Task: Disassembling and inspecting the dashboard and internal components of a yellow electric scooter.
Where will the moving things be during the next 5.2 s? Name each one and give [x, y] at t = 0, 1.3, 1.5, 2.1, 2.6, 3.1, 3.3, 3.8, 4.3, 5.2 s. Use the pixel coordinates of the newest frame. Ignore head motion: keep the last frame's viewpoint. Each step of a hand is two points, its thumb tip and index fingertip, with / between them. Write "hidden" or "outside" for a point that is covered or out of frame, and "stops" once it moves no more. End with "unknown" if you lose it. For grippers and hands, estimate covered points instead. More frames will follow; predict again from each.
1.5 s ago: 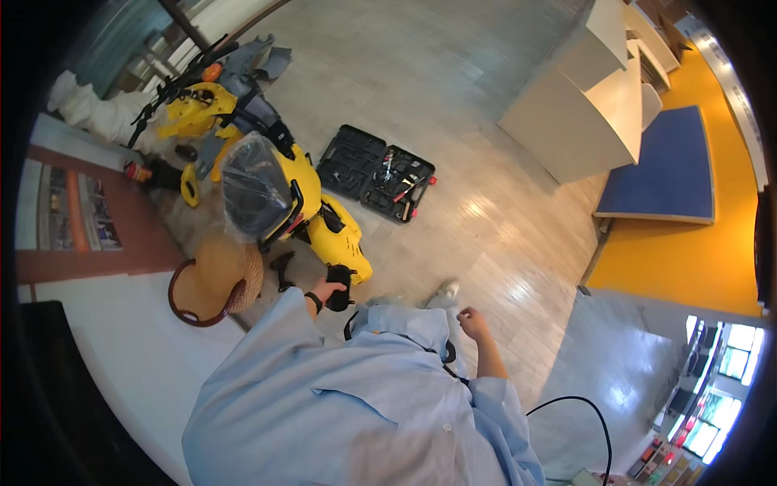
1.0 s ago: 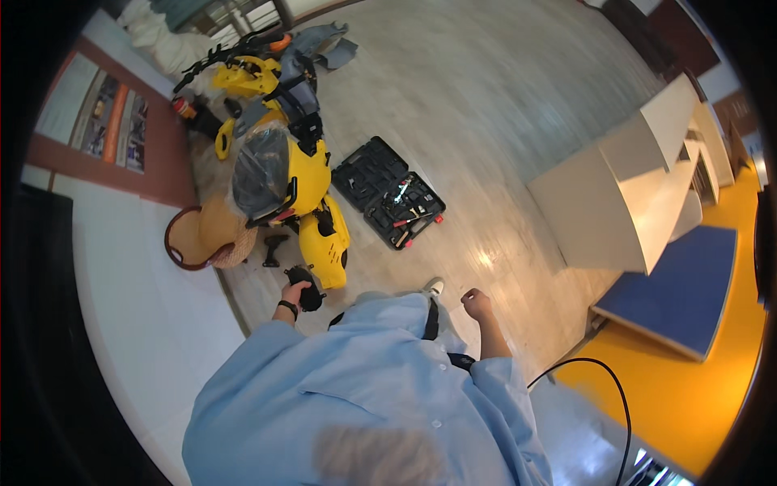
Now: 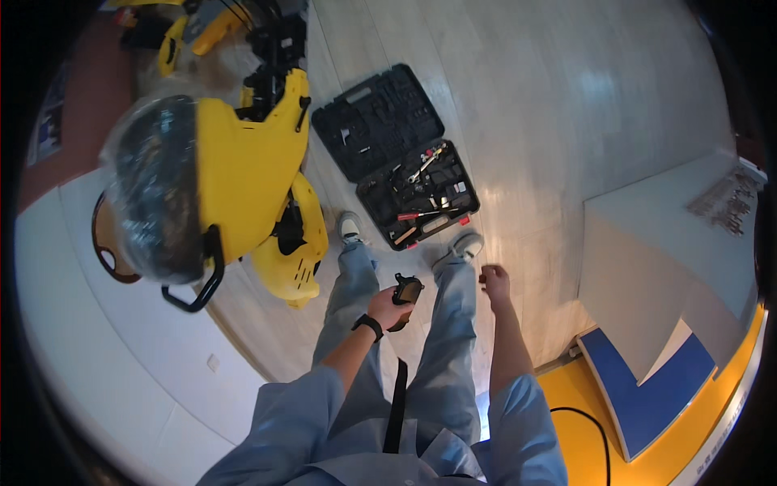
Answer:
black scooter dashboard unit: [404, 299] [418, 291] [411, 286] [398, 241] [394, 243] [384, 237] stops
black-handled screwdriver: hidden hidden [409, 201] [430, 201] [442, 202] [438, 211] [433, 214] [418, 227] stops
left hand: [412, 306]/[404, 294] [417, 296]/[420, 292] [408, 295]/[409, 288] [407, 243]/[401, 235] [401, 243]/[395, 229] [392, 237]/[385, 224] [390, 236]/[383, 222] [392, 239]/[380, 219] [395, 239]/[384, 218] [397, 242]/[384, 217]
right hand: [482, 267]/[481, 268] [410, 210]/[410, 195] [407, 207]/[409, 198] [425, 205]/[431, 200] [438, 202]/[444, 198] [449, 208]/[443, 204] [443, 207]/[433, 209] [428, 225]/[431, 224] [427, 226]/[431, 224] [412, 237]/[421, 225]

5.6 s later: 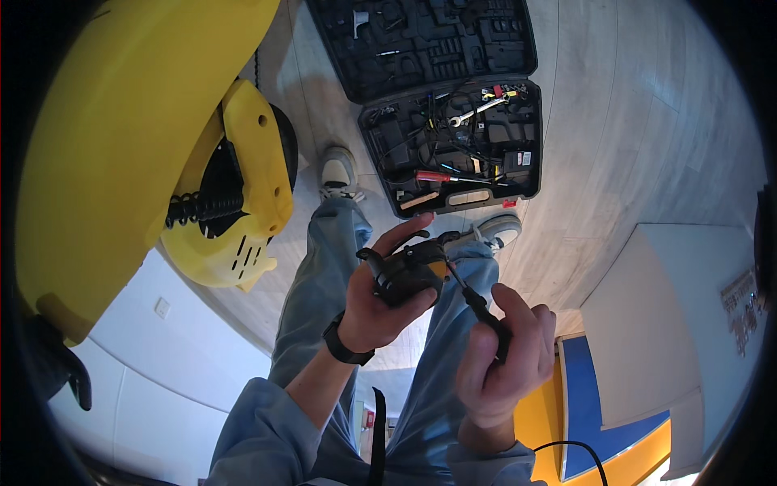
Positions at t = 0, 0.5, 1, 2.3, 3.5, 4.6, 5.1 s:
black scooter dashboard unit: [409, 271] [408, 271] [409, 273] [393, 264] [392, 269] [319, 440] [181, 460]
black-handled screwdriver: [477, 304] [478, 310] [480, 316] [482, 322] [467, 325] outside hidden
left hand: [434, 295]/[423, 226] [432, 297]/[421, 226] [435, 299]/[422, 226] [415, 279]/[410, 230] [414, 283]/[406, 239] [330, 455]/[337, 426] [180, 468]/[172, 453]
right hand: [471, 322]/[498, 293] [475, 325]/[509, 304] [473, 337]/[497, 314] [497, 333]/[518, 331] [460, 329]/[494, 320] outside unknown

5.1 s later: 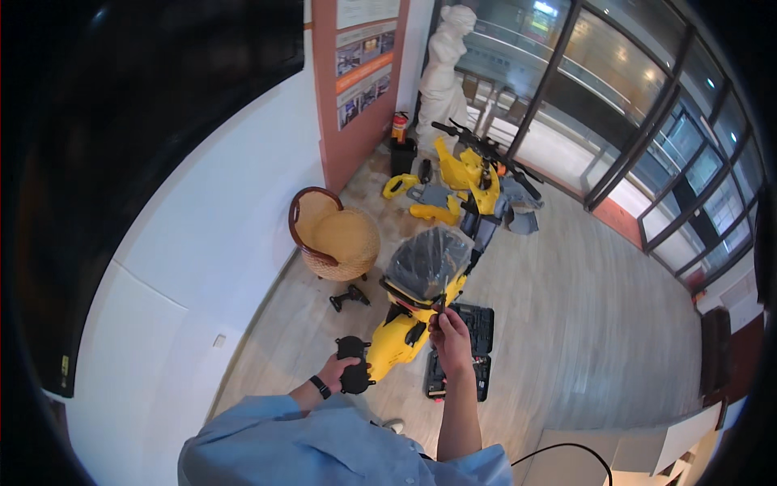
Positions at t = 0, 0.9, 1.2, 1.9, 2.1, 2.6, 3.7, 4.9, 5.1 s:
black scooter dashboard unit: [353, 364] [331, 260] [345, 214] [416, 185] [419, 189] [414, 212] [434, 197] [439, 186] [439, 186]
black-handled screwdriver: [441, 307] hidden hidden hidden hidden [470, 164] [452, 181] [450, 201] [448, 198]
left hand: [358, 362]/[362, 355] [335, 255]/[341, 253] [351, 211]/[358, 209] [421, 185]/[427, 191] [422, 190]/[426, 195] [417, 215]/[418, 219] [440, 192]/[443, 198] [442, 172]/[453, 184] [441, 172]/[454, 184]
right hand: [442, 314]/[435, 310] [504, 250]/[502, 232] [525, 232]/[527, 216] [488, 155]/[494, 149] [480, 123]/[486, 119] [469, 163]/[467, 164] [444, 175]/[446, 178] [452, 202]/[452, 204] [449, 199]/[449, 201]

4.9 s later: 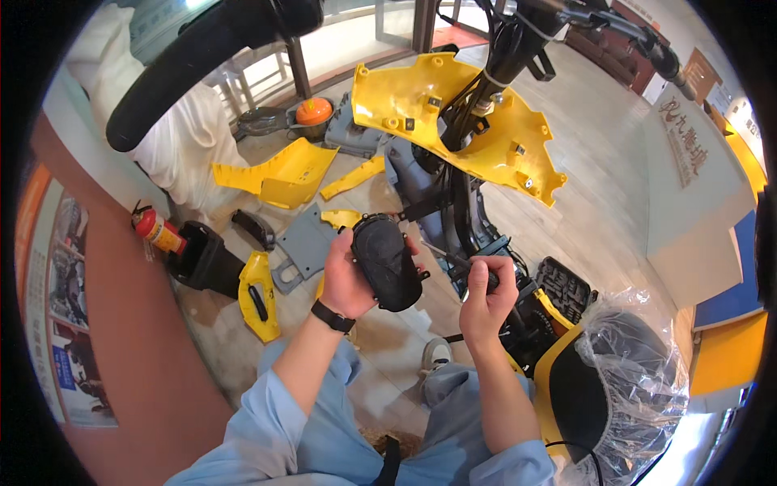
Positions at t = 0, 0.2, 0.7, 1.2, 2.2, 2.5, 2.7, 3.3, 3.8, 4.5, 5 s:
black scooter dashboard unit: [386, 262] [393, 266] [389, 271] [379, 268] [388, 264] [390, 265] [389, 265] [393, 270] [397, 275] [398, 277] [380, 265]
black-handled screwdriver: [463, 264] [461, 269] [447, 270] [437, 270] [438, 280] [443, 278] [440, 276] [441, 273] [441, 268] [451, 272] [448, 274]
left hand: [346, 228]/[396, 216] [351, 231]/[403, 215] [347, 246]/[396, 221] [350, 251]/[387, 220] [356, 250]/[392, 220] [360, 249]/[395, 218] [359, 247]/[393, 215] [361, 241]/[396, 219] [359, 237]/[396, 223] [356, 237]/[398, 224] [333, 232]/[374, 214]
right hand: [474, 260]/[476, 263] [470, 269]/[475, 271] [453, 272]/[462, 275] [442, 273]/[453, 274] [428, 287]/[453, 268] [433, 286]/[455, 276] [437, 284]/[456, 276] [439, 287]/[460, 271] [445, 272]/[459, 264] [458, 267]/[471, 261] [459, 266]/[466, 270]

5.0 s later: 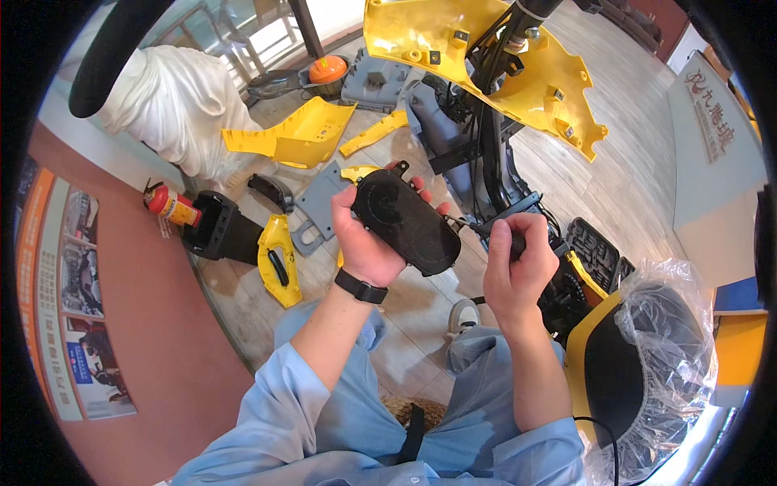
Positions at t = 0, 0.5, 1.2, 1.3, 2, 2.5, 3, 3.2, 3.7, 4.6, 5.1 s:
black scooter dashboard unit: [406, 221] [409, 222] [414, 227] [407, 226] [415, 231] [421, 234] [424, 237] [438, 254] [452, 269] stops
black-handled screwdriver: [483, 231] [480, 233] [479, 232] [477, 231] [473, 233] [486, 234] [504, 235] [486, 234] [479, 236] stops
left hand: [351, 185]/[397, 164] [356, 189]/[400, 166] [367, 190]/[406, 172] [364, 189]/[402, 171] [373, 191]/[415, 182] [378, 193]/[420, 184] [380, 195]/[426, 187] [397, 199]/[445, 198] [423, 209]/[469, 216] [429, 216]/[466, 222] [432, 216]/[467, 225]
right hand: [496, 223]/[504, 227] [486, 224]/[495, 227] [481, 228]/[496, 207] [484, 231]/[499, 208] [485, 242]/[494, 222] [486, 230]/[503, 212] [516, 220]/[528, 218] [501, 221]/[513, 220] [491, 226]/[501, 223] [476, 236]/[484, 225] [481, 229]/[492, 209]

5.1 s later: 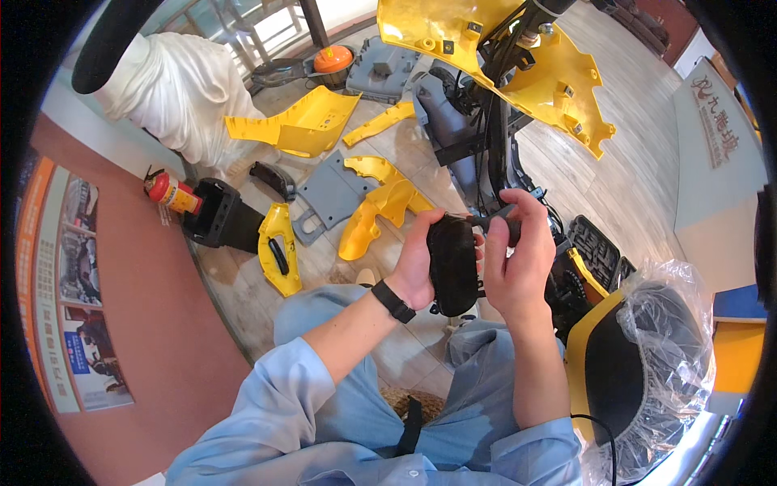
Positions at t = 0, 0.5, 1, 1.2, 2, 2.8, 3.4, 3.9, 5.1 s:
black scooter dashboard unit: [453, 265] [451, 266] [451, 264] [452, 263] [444, 249] [439, 247] stops
black-handled screwdriver: [483, 222] [480, 226] [482, 224] [485, 222] [458, 250] [452, 250] [449, 248] [447, 253] [451, 246]
left hand: [436, 207]/[470, 217] [433, 206]/[473, 220] [433, 205]/[472, 215] [433, 205]/[471, 215] [417, 195]/[458, 199] [413, 193]/[451, 195] [412, 194]/[448, 199] [411, 192]/[448, 200] [407, 188]/[446, 199]
right hand: [486, 220]/[499, 201] [483, 232]/[494, 203] [491, 233]/[500, 211] [493, 221]/[504, 204] [470, 242]/[476, 238] [461, 243]/[468, 235] [453, 254]/[463, 224] [459, 266]/[462, 230] [458, 250]/[473, 229]

